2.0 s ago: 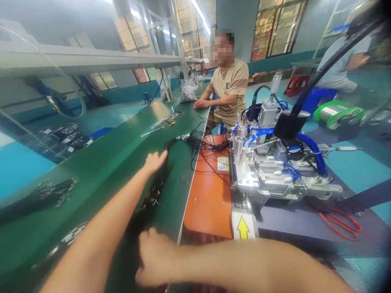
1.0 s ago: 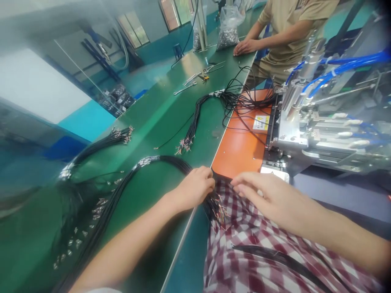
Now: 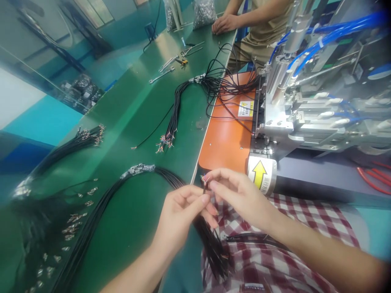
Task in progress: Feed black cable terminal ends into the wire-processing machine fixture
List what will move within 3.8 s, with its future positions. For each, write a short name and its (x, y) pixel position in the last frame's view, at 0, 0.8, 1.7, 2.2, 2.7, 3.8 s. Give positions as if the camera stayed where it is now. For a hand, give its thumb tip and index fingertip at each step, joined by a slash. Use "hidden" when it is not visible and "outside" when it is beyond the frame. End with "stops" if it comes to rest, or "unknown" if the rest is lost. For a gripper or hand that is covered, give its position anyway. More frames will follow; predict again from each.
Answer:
black cable bundle with metal sleeves: (139, 169) (147, 169) (149, 169) (147, 169) (150, 157) (155, 157)
left hand: (210, 195)/(211, 205) (209, 197)/(209, 208) (189, 187)/(192, 193) (215, 204)/(216, 205) (218, 191)/(215, 198) (215, 190)/(209, 204)
right hand: (209, 183)/(203, 183) (202, 174)/(208, 182) (214, 197)/(213, 201) (224, 188)/(225, 204) (207, 180)/(217, 188) (217, 168)/(219, 173)

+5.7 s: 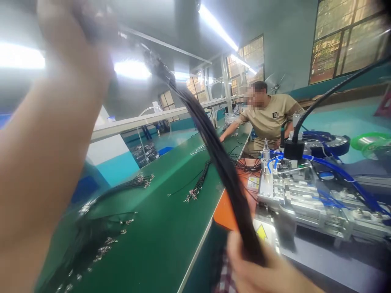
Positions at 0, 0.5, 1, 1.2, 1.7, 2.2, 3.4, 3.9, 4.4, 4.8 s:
black cable bundle with metal sleeves: (162, 72) (179, 152) (187, 175) (189, 175) (192, 177) stops
right hand: outside (224, 243)/(215, 238) (225, 288)/(222, 287) (230, 262)/(223, 253) (222, 217)/(224, 227) (237, 224)/(236, 228) (230, 225)/(228, 231) (229, 291)/(223, 291) (237, 277)/(228, 275) (235, 234)/(232, 222)

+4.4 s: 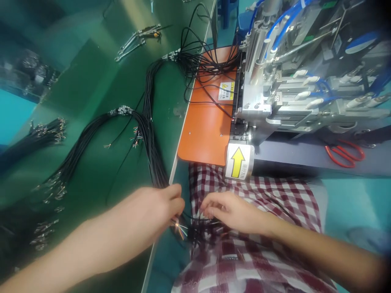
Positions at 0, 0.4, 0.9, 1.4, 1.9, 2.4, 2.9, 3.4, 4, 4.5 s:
black cable bundle with metal sleeves: (122, 111) (122, 111) (122, 111) (122, 111) (122, 111) (122, 111) (122, 111) (122, 111) (109, 108) (124, 90)
right hand: (211, 211)/(202, 214) (208, 192)/(201, 175) (178, 191)/(187, 198) (199, 166)/(195, 167) (191, 171)/(194, 173) (196, 169)/(197, 175) (196, 172)/(199, 178) (207, 172)/(202, 182) (165, 266)/(167, 239) (177, 154)/(176, 150)

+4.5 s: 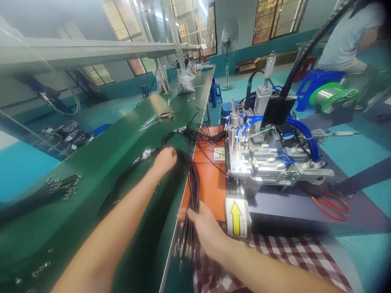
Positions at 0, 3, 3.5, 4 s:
black cable bundle with splayed ends: (178, 131) (181, 126) (185, 126) (185, 126)
left hand: (178, 154)/(174, 149) (176, 139)/(173, 136) unknown

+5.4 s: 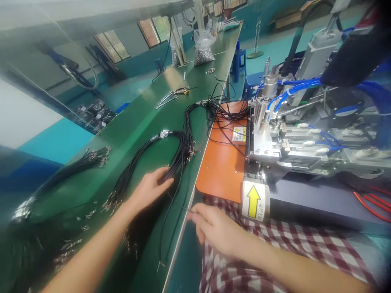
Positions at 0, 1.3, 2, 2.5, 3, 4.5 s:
black cable bundle with metal sleeves: (164, 134) (161, 133) (162, 136) (154, 129) (170, 134) (170, 134)
single black cable: (180, 207) (175, 177) (160, 189) (194, 172) (243, 202) (261, 175)
left hand: (174, 179)/(172, 169) (164, 160)/(154, 162) (170, 162)/(163, 168) (144, 136)/(129, 137) (208, 195)/(210, 172) (262, 177)/(263, 174)
right hand: (195, 216)/(192, 231) (177, 159)/(176, 168) (162, 180)/(166, 187) (193, 176)/(192, 183) (256, 217)/(248, 215) (273, 172)/(273, 176)

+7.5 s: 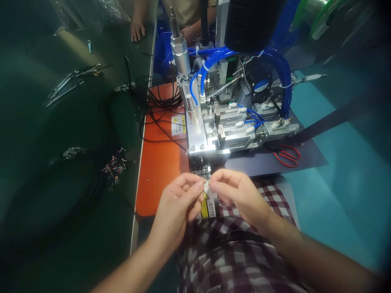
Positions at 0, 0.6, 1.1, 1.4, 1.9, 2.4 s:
single black cable: (202, 188) (202, 188) (208, 194) (205, 187) (204, 177) (205, 180)
left hand: (204, 180)/(204, 187) (201, 180)/(202, 186) (214, 190)/(208, 196) (210, 186)/(206, 195) (207, 175)/(205, 184) (206, 176)/(204, 186)
right hand: (208, 184)/(212, 190) (207, 187)/(210, 192) (213, 188)/(215, 193) (209, 181)/(214, 187) (208, 175)/(213, 179) (210, 172)/(215, 182)

